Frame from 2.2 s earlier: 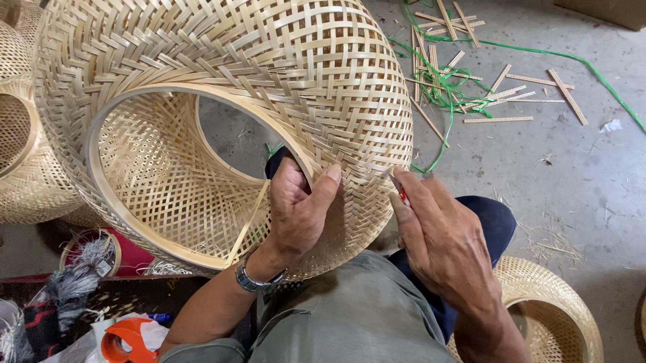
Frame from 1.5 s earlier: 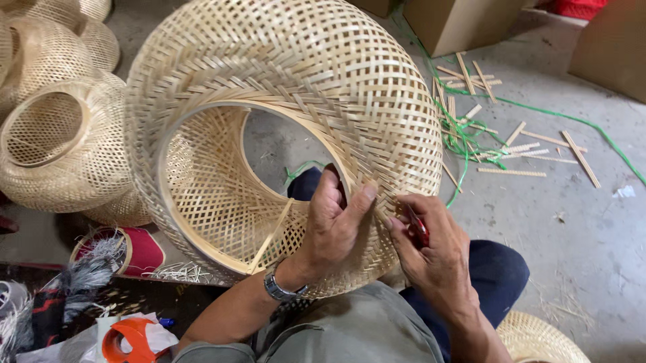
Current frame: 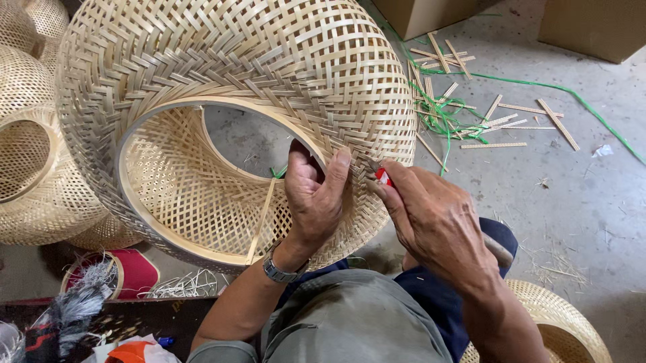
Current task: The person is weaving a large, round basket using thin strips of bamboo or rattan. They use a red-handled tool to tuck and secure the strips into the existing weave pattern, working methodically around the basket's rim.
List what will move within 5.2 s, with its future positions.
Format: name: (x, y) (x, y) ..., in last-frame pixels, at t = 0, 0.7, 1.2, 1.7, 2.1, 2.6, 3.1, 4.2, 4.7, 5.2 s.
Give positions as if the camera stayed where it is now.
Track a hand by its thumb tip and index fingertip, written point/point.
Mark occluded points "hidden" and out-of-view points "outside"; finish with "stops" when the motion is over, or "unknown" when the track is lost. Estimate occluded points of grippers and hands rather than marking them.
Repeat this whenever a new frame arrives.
large round woven bamboo basket: (234, 121) (231, 124) (230, 126) (226, 127) (226, 127) (225, 128) (224, 128) (223, 127) stops
knife tool with red grip: (388, 180) (385, 175) (415, 204) (399, 200) (397, 203) (395, 181) (394, 175) (387, 182) (385, 175) (375, 178)
left hand: (342, 157)/(333, 156) (345, 162)/(336, 155) (347, 164)/(334, 152) (350, 167)/(333, 152) (348, 168)/(331, 146) (354, 169)/(338, 145) (357, 171)/(345, 151) (354, 158)/(353, 149) stops
right hand: (379, 189)/(384, 166) (381, 180)/(384, 174) (377, 201)/(393, 169) (364, 195)/(369, 164) (362, 196)/(369, 170) (390, 186)/(396, 181) (388, 180)/(402, 187) (382, 189)/(399, 194) (378, 182)/(402, 194) (373, 183)/(386, 188)

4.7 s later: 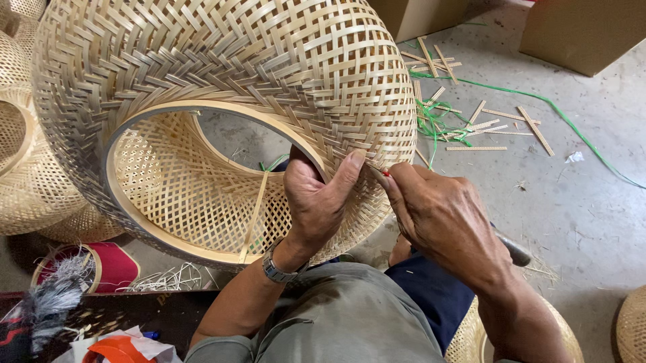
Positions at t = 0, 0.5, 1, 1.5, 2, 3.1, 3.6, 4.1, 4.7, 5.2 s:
large round woven bamboo basket: (224, 119) (223, 117) (224, 115) (228, 115) (230, 114) (238, 116) (242, 117) (238, 118) (236, 116) (251, 100)
knife tool with red grip: (389, 174) (379, 178) (412, 181) (400, 199) (402, 191) (391, 187) (380, 193) (381, 197) (389, 187) (403, 182)
left hand: (357, 157)/(361, 149) (358, 156)/(357, 147) (360, 155)/(351, 142) (358, 151)/(351, 138) (341, 142)/(329, 126) (344, 151)/(351, 142) (351, 158)/(353, 150) (363, 158)/(352, 161) (356, 155)/(343, 161) (364, 125)/(353, 116)
right hand: (382, 182)/(404, 194) (376, 182)/(389, 187) (399, 188)/(413, 167) (387, 205)/(404, 159) (396, 197)/(409, 156) (389, 177)/(389, 157) (391, 183)/(392, 165) (386, 186)/(387, 166) (381, 198)/(389, 154) (402, 192)/(402, 149)

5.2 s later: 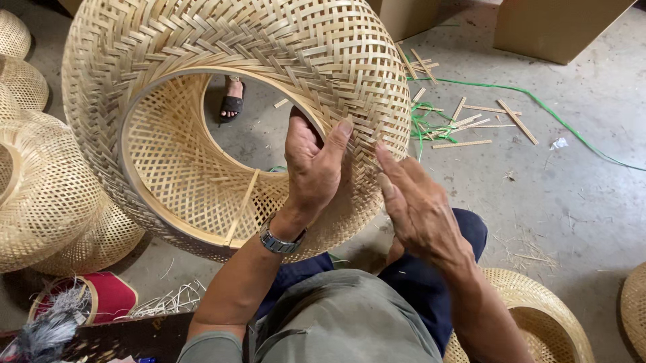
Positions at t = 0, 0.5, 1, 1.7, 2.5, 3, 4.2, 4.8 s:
knife tool with red grip: (387, 173) (383, 158) (381, 156) (387, 162) (381, 160) (380, 159) (390, 162) (386, 156)
left hand: (344, 122)/(334, 115) (349, 130)/(339, 117) (352, 134)/(341, 128) (355, 134)/(343, 120) (348, 140)/(339, 129) (350, 142)/(340, 135) stops
right hand: (386, 184)/(383, 143) (381, 169)/(385, 149) (380, 168)/(384, 151) (383, 171)/(386, 159) (378, 174)/(385, 157) (378, 171)/(384, 156) (388, 175)/(403, 170) (386, 168)/(397, 170)

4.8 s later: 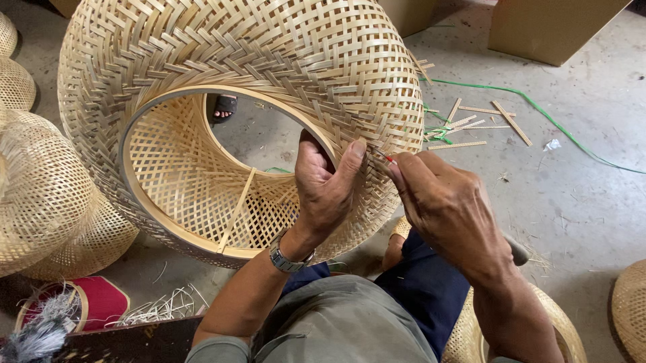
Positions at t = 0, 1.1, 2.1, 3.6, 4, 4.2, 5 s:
large round woven bamboo basket: (240, 117) (238, 120) (247, 118) (227, 115) stops
knife tool with red grip: (391, 159) (395, 162) (441, 145) (395, 178) (393, 176) (387, 171) (376, 167)
left hand: (357, 149)/(345, 138) (356, 152)/(348, 144) (361, 144)/(353, 125) (354, 152)/(350, 155) (356, 154)/(354, 159) (356, 154)/(356, 162) (357, 152)/(360, 150)
right hand: (391, 171)/(401, 173) (392, 172)/(398, 169) (435, 143)/(435, 129) (385, 189)/(398, 156) (387, 182)/(395, 170) (385, 183)/(390, 170) (374, 182)/(384, 165)

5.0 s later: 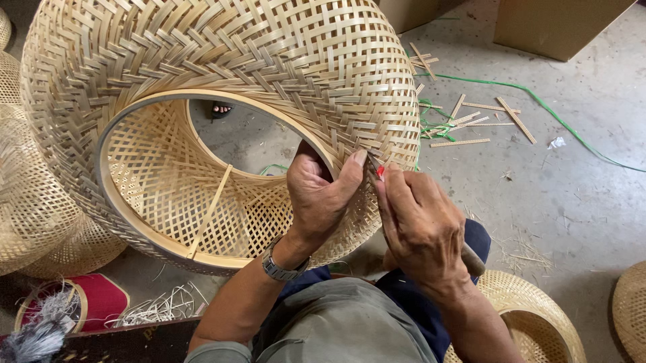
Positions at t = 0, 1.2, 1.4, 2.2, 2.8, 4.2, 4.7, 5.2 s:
large round woven bamboo basket: (220, 117) (218, 116) (215, 118) (216, 117) (218, 118) (225, 110) (203, 116) (213, 114)
knife tool with red grip: (381, 172) (384, 177) (385, 176) (382, 180) (397, 185) (398, 173) (377, 158) (395, 156)
left hand: (361, 156)/(364, 154) (360, 159)/(362, 158) (360, 159)/(364, 159) (350, 154)/(346, 177) (356, 153)/(358, 170) (354, 143)/(351, 163) (350, 136)/(352, 136) (342, 132)/(334, 157)
right hand: (377, 187)/(388, 170) (383, 191)/(385, 174) (384, 190)/(387, 174) (376, 196)/(380, 149) (372, 201)/(363, 159) (388, 181)/(372, 146) (369, 169)/(370, 131) (389, 168)/(382, 118)

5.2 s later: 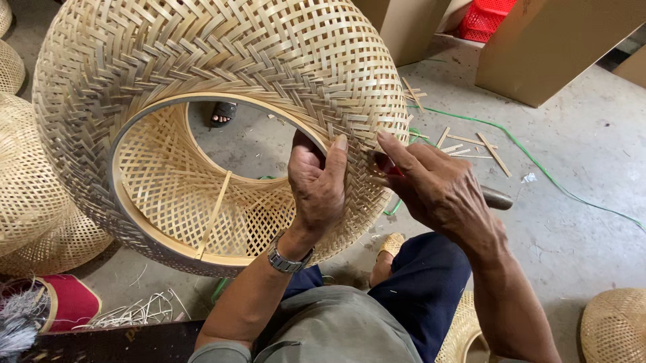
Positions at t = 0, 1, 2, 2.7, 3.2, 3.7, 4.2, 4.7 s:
large round woven bamboo basket: (221, 121) (192, 132) (190, 132) (187, 131) (209, 123) (209, 124) (214, 122) (215, 123)
knife tool with red grip: (391, 168) (360, 187) (361, 178) (434, 167) (373, 166) (372, 166) (374, 164) (376, 174)
left hand: (342, 145)/(333, 168) (332, 141)/(325, 136) (336, 139)/(329, 133) (330, 146)/(331, 136) (342, 155)/(346, 150) (347, 159)/(353, 158) (349, 164)/(351, 165) (349, 164)/(349, 164)
right hand: (384, 180)/(381, 134) (352, 183)/(353, 138) (358, 169)/(354, 137) (415, 157)/(428, 143) (375, 183)/(379, 167) (379, 186)/(378, 164) (380, 177)/(385, 176) (377, 185)/(382, 179)

